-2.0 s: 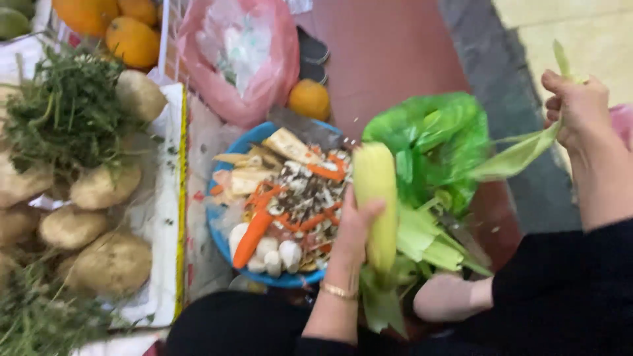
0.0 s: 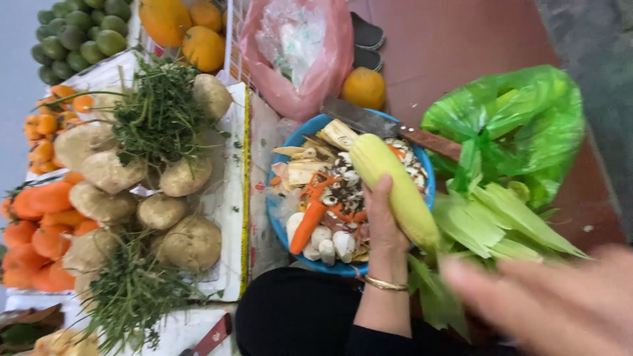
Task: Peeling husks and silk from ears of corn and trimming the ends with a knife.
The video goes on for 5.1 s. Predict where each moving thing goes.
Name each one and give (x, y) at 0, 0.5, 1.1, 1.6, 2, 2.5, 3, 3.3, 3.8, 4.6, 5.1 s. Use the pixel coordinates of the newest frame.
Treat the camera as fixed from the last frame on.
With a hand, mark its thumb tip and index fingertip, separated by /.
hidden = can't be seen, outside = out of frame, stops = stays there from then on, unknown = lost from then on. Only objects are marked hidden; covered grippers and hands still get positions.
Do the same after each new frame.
pale yellow ear of corn: (395, 192) (383, 184) (381, 193) (386, 183) (383, 193) (365, 181) (365, 174) (368, 171) (375, 170) (409, 161) (410, 163)
small narrow knife with wooden handle: (551, 224) (551, 224) (551, 224) (551, 224) (551, 224) (551, 224) (551, 224) (506, 207) (620, 255) (597, 213) (593, 224)
thin corn husk leaf with silk: hidden hidden hidden (447, 220) (488, 247) hidden hidden hidden hidden hidden hidden
left hand: (390, 180)/(379, 160) (373, 170)/(367, 166) (343, 179)/(382, 172) (382, 179)/(366, 164) (367, 182)/(361, 176) (345, 176)/(349, 167) (357, 175)/(351, 164) (360, 170)/(360, 160) (375, 169)/(368, 158) (393, 148)/(404, 145) (425, 157)/(407, 149)
right hand: (497, 323)/(457, 270) (470, 212)/(445, 188) (460, 214)/(451, 184) (418, 243)/(410, 197) (442, 242)/(425, 228) (521, 212)/(527, 208) (456, 240)/(452, 239) (504, 226)/(508, 196) (583, 221)/(576, 213) (527, 194)/(496, 209) (493, 184)/(495, 187)

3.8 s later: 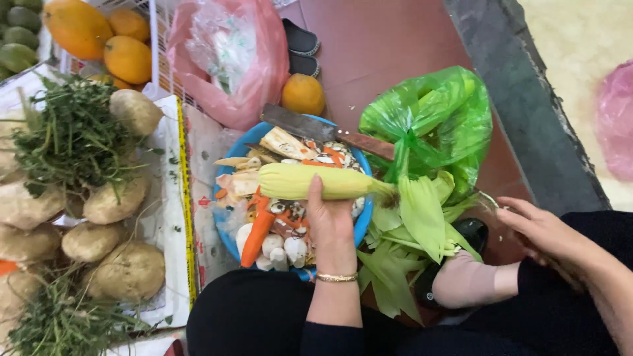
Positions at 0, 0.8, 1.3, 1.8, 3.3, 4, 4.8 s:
pale yellow ear of corn: (318, 182) (349, 171) (348, 173) (368, 188) (328, 188) (328, 190) (307, 190)
small narrow knife with wooden handle: (529, 240) (434, 196) (437, 216) (429, 232) (431, 209) (420, 195) (447, 217)
left hand: (317, 181)/(312, 170) (332, 160)/(344, 155) (360, 166)/(346, 159) (419, 186)/(372, 154) (330, 177)/(325, 172) (327, 181)/(323, 175) (302, 178)/(300, 172)
right hand: (503, 212)/(499, 205) (448, 195)/(426, 210) (422, 187)/(424, 190) (422, 197)/(419, 208) (428, 182)/(419, 210) (413, 174)/(398, 190) (440, 183)/(431, 221)

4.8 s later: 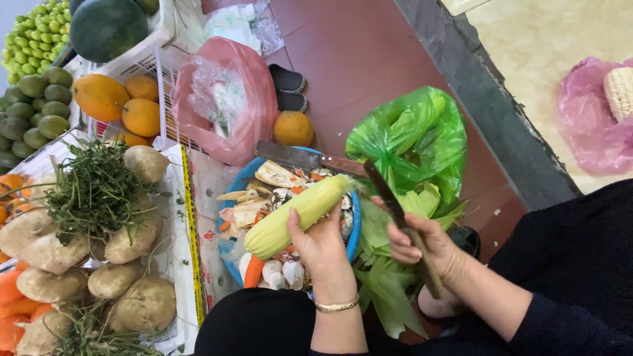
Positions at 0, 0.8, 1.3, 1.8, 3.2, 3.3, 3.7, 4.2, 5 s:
pale yellow ear of corn: (298, 216) (287, 220) (292, 212) (328, 204) (341, 200) (341, 198) (323, 199) (324, 202) (394, 189)
small narrow knife with wooden handle: (404, 227) (404, 210) (406, 249) stops
left hand: (290, 205)/(293, 200) (291, 209)/(281, 204) (273, 213)/(283, 201) (342, 216)/(328, 186) (347, 193)/(326, 190) (349, 191)/(323, 187) (329, 191)/(310, 192) (326, 193)/(311, 192) (402, 198)/(386, 173)
right hand: (410, 196)/(409, 232) (390, 185)/(396, 171) (403, 233)/(414, 209) (405, 169)/(399, 137) (400, 230)/(379, 201) (400, 224)/(381, 201) (419, 241)/(422, 223) (407, 214)/(406, 213) (445, 199)/(433, 148)

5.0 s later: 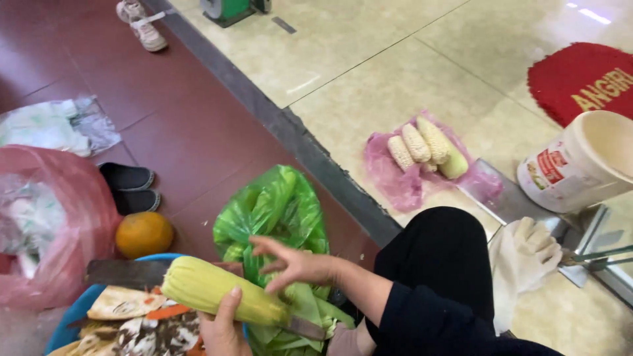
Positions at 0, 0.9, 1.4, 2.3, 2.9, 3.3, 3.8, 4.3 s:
pale yellow ear of corn: (224, 292) (369, 171) (367, 186) stops
green ear of corn: hidden hidden hidden hidden (301, 260) (257, 278) (116, 348) outside
small narrow knife with wooden handle: (305, 327) (305, 327) (305, 327) (305, 327) (305, 327) (305, 327) (305, 327) (255, 319)
left hand: (235, 297)/(213, 275) (244, 283)/(235, 267) (219, 300)/(206, 292) (247, 301)/(229, 288) (248, 306)/(247, 291) (261, 299)/(238, 288) (109, 350)/(81, 350) outside
right hand: (266, 290)/(250, 238) (372, 190)/(377, 157) (277, 278)/(273, 270) (276, 257)/(293, 236) (291, 255)/(294, 257) (273, 300)/(258, 265) (264, 319)/(260, 312) (272, 340)/(263, 323)

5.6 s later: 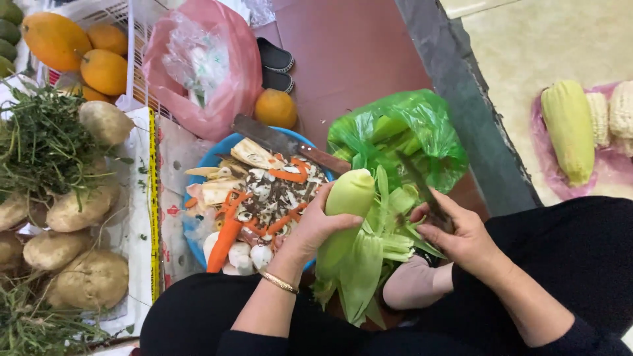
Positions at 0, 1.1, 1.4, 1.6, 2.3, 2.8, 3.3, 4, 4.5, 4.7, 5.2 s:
green ear of corn: (343, 220) (347, 235) (347, 236) (348, 237) (360, 217) (361, 214) (364, 219) (352, 239) (360, 216) stops
small narrow knife with wooden handle: (424, 193) (400, 215) (398, 216) (397, 217) (391, 198) (383, 195) (381, 197) (386, 209) (384, 203) (376, 197) (372, 195)
left hand: (366, 226)/(349, 183) (366, 248)/(360, 199) (365, 248)/(361, 199) (366, 253)/(363, 202) (370, 246)/(357, 201) (371, 244)/(351, 193) (371, 245)/(354, 197) (373, 252)/(359, 200) (369, 240)/(350, 189) (372, 245)/(355, 194) (372, 247)/(357, 198)
right hand: (418, 232)/(417, 188) (393, 244)/(381, 191) (392, 248)/(379, 191) (393, 250)/(378, 189) (371, 224)/(369, 181) (377, 215)/(372, 182) (378, 215)/(369, 188) (378, 214)/(381, 207) (375, 203)/(373, 195) (383, 224)/(369, 189) (383, 215)/(370, 189)

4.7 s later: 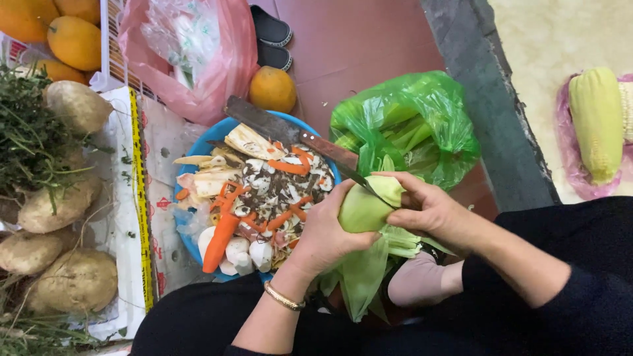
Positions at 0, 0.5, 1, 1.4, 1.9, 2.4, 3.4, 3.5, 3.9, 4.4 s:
green ear of corn: (363, 212) (363, 214) (360, 213) (351, 197) (255, 177) (290, 181) (339, 210) (341, 209) (334, 212) (337, 204)
small narrow knife with wooden handle: (392, 206) (391, 205) (407, 202) (387, 211) (459, 193) (422, 192) hidden hidden hidden hidden
corn stem end with husk leaf: (388, 188) (386, 188) (412, 183) (388, 186) (413, 174) (397, 205) hidden hidden hidden hidden
left hand: (377, 242)/(359, 184) (378, 246)/(361, 188) (360, 258)/(366, 183) (372, 207)/(317, 171) (234, 186)/(222, 178) (246, 182)/(259, 163) (335, 210)/(327, 161) (335, 211)/(327, 164) (316, 187)/(318, 158) (310, 161)/(310, 150)
right hand: (391, 220)/(375, 179) (391, 209)/(376, 178) (426, 199)/(391, 186) (390, 218)/(378, 194) (458, 164)/(454, 174) (420, 195)/(445, 168) (363, 181)/(345, 157) (367, 180)/(347, 158) (364, 190)/(347, 151) (362, 183)/(344, 138)

